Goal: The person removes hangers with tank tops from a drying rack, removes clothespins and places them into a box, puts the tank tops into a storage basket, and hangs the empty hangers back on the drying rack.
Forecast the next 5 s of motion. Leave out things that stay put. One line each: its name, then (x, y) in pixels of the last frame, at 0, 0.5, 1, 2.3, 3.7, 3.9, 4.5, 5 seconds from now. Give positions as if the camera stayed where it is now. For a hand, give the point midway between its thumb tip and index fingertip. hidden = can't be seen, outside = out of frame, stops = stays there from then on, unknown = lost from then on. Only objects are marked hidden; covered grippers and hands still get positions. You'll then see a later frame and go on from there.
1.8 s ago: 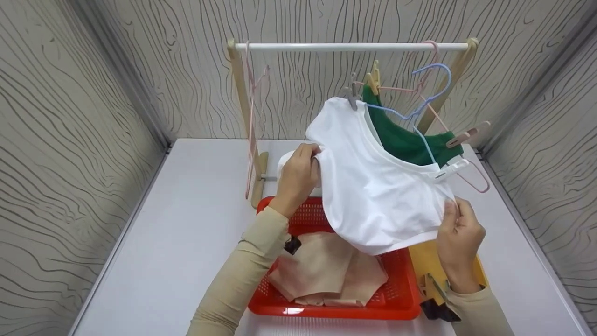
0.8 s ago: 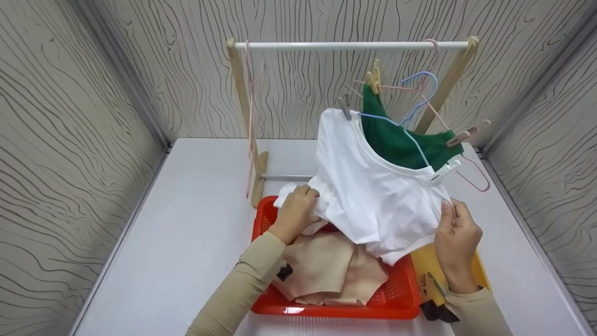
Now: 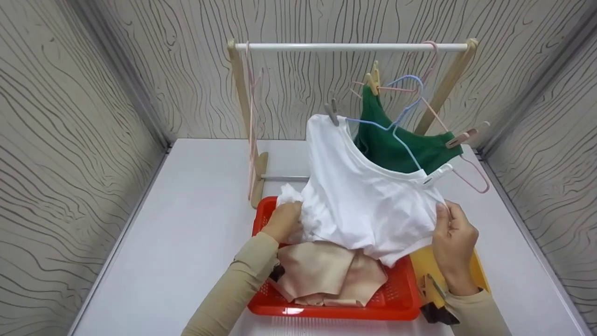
white tank top: (366, 200) (361, 206) (362, 206) (352, 224) (348, 227) stops
blue hanger: (392, 130) (372, 140) (378, 140) (359, 171) (345, 184) (344, 185) (342, 190) (342, 190)
white clothespin: (438, 175) (425, 179) (430, 179) (422, 194) (408, 201) (408, 201) (405, 203) (402, 203)
gray clothespin: (332, 113) (310, 128) (313, 125) (280, 166) (273, 187) (274, 188) (271, 196) (268, 195)
left hand: (309, 224) (319, 233) (307, 220) (307, 238) (278, 202) (282, 206) (280, 209) (277, 208)
right hand: (443, 213) (435, 214) (438, 215) (435, 228) (427, 231) (427, 232) (424, 233) (422, 229)

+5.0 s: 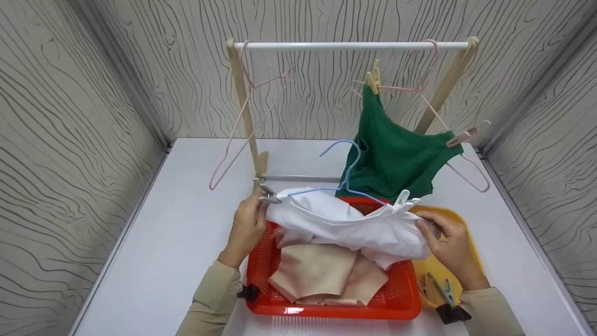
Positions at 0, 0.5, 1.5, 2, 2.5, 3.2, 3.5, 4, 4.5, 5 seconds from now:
white clothespin: (403, 203) (402, 201) (402, 204) (405, 209) (408, 212) (410, 209) (413, 209) (428, 215) (439, 224) (441, 230)
right hand: (422, 229) (421, 219) (410, 210) (408, 216) (407, 220) (417, 219) (421, 219) (434, 221) (442, 229) (443, 235)

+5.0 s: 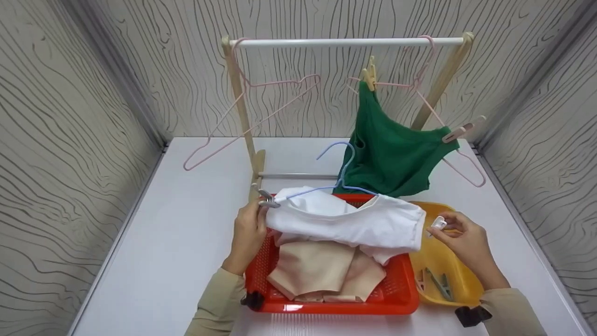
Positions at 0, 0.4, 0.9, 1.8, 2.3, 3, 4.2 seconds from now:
white clothespin: (437, 225) (437, 227) (433, 230) (427, 249) stops
right hand: (440, 230) (438, 232) (434, 237) (436, 253) (433, 252) (434, 244) (430, 231)

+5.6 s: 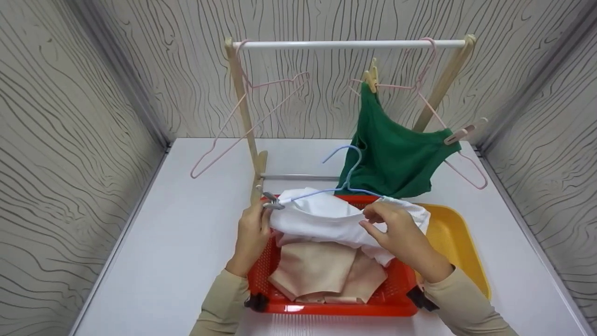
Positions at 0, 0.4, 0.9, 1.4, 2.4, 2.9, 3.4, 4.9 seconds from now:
white tank top: (345, 229) (335, 228) (364, 225) stops
gray clothespin: (272, 202) (273, 202) (273, 202) (274, 203) (277, 204) (277, 206) (277, 208) (303, 223)
right hand: (368, 228) (346, 228) (320, 233) (299, 221) (277, 211) (277, 214) (276, 216) (302, 233)

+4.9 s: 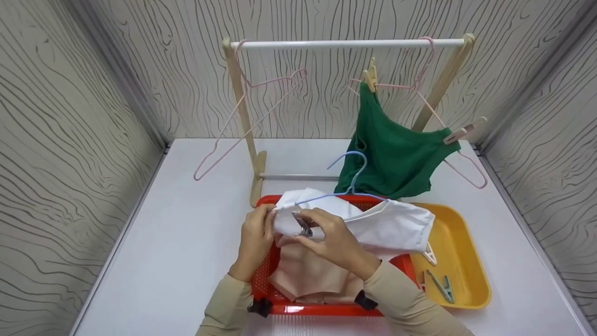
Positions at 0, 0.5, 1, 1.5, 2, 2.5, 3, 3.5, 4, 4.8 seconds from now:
white tank top: (362, 229) (370, 224) (334, 225) (346, 224) stops
blue hanger: (350, 192) (348, 191) (344, 188) (343, 186) stops
gray clothespin: (302, 224) (323, 223) (347, 219) (372, 217) (397, 215) (417, 216) (424, 223) (432, 232) (439, 242) (447, 263)
right hand: (301, 234) (323, 233) (347, 229) (374, 226) (398, 225) (418, 226) (424, 232) (431, 242) (439, 254) (448, 272)

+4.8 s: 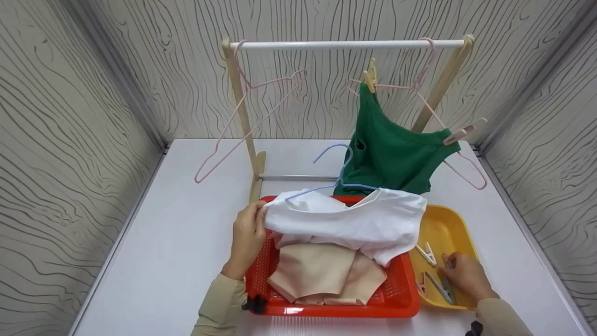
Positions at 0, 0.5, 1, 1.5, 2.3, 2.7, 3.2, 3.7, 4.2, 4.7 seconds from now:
blue hanger: (339, 185) (340, 186) (340, 187) (341, 188) (344, 192) (344, 194) (344, 194) (344, 196) (338, 198) (330, 202)
left hand: (274, 215) (275, 215) (275, 216) (275, 217) (277, 218) (277, 219) (279, 219) (283, 217) (290, 216) (299, 216)
right hand: (447, 273) (449, 273) (450, 258) (442, 235) (423, 215) (410, 218) (409, 218) (409, 222) (406, 224) (396, 226)

